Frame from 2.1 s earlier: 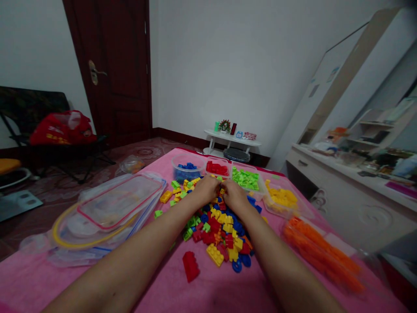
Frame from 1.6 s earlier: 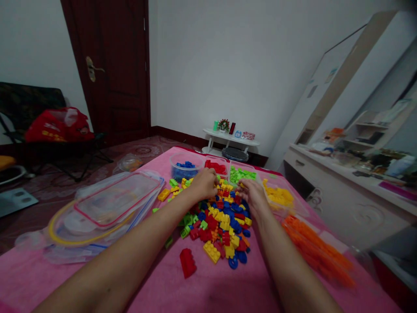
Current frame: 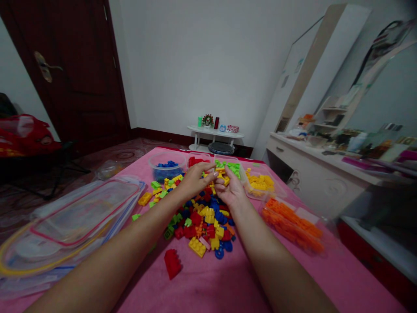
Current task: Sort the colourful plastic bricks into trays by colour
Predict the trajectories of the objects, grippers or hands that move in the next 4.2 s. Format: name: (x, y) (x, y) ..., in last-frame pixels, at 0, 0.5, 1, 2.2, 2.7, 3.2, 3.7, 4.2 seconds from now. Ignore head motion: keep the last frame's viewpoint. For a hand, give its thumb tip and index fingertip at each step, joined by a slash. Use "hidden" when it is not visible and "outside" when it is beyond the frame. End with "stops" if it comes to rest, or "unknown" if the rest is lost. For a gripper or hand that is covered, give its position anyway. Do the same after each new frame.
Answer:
handful of yellow bricks: (220, 178) (254, 177) hidden hidden hidden hidden hidden hidden
handful of red bricks: hidden hidden hidden (208, 182) (199, 174) hidden hidden hidden
left hand: (218, 174)/(219, 166) (211, 193)/(215, 187) unknown
right hand: (225, 163)/(221, 170) (247, 159)/(252, 161) (229, 210)/(223, 209) (209, 181)/(210, 172) (227, 167)/(227, 164) (234, 169)/(232, 167) (219, 201)/(212, 196) (217, 207)/(209, 199)

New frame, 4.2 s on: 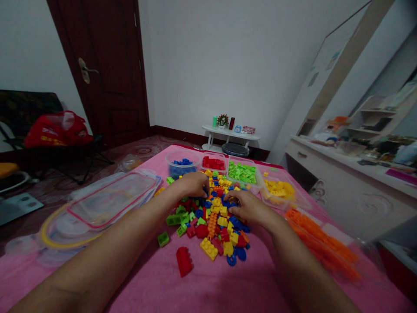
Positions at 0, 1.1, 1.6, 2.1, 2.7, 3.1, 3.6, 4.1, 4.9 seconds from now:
handful of blue bricks: hidden hidden hidden (241, 190) (237, 191) (241, 191) (225, 194) (199, 154) hidden
left hand: (206, 196)/(209, 194) (199, 208)/(204, 202) (216, 190)/(212, 191) (225, 190)/(227, 192) (230, 193)/(226, 202) (227, 198)/(221, 202) (229, 176)/(235, 191) (206, 145)/(207, 150) (215, 197)/(215, 194)
right hand: (231, 210)/(223, 201) (231, 203)/(224, 201) (237, 222)/(229, 217) (241, 196)/(235, 187) (235, 196)/(233, 190) (237, 196)/(240, 192) (226, 193)/(227, 183) (238, 179)/(238, 175) (226, 219)/(219, 207)

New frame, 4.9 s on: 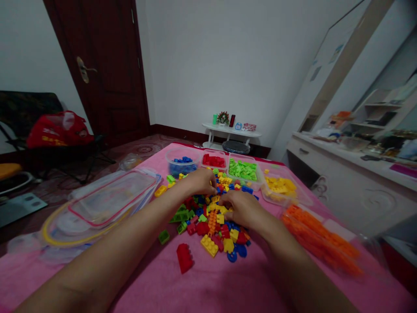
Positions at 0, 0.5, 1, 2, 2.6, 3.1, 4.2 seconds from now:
left hand: (215, 194)/(216, 191) (217, 207)/(220, 201) (219, 179)/(219, 177) (215, 179)/(219, 176) (210, 187)/(216, 180) (213, 197)/(216, 190) (239, 179)/(241, 173)
right hand: (227, 215)/(219, 204) (231, 204)/(232, 200) (235, 178)/(230, 182) (287, 149)/(279, 154) (240, 188)/(236, 182) (232, 200)/(233, 193) (236, 169)/(229, 178)

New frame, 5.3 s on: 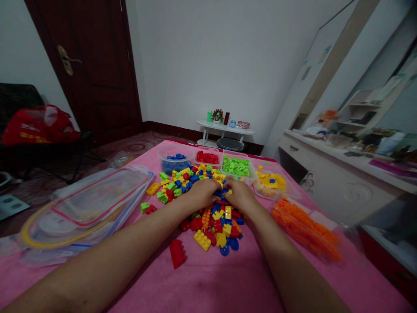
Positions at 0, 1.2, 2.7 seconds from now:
left hand: (216, 197)/(220, 191) (191, 137)/(191, 138) (224, 182)/(226, 179)
right hand: (226, 194)/(224, 189) (234, 165)/(233, 167) (254, 164)/(259, 168)

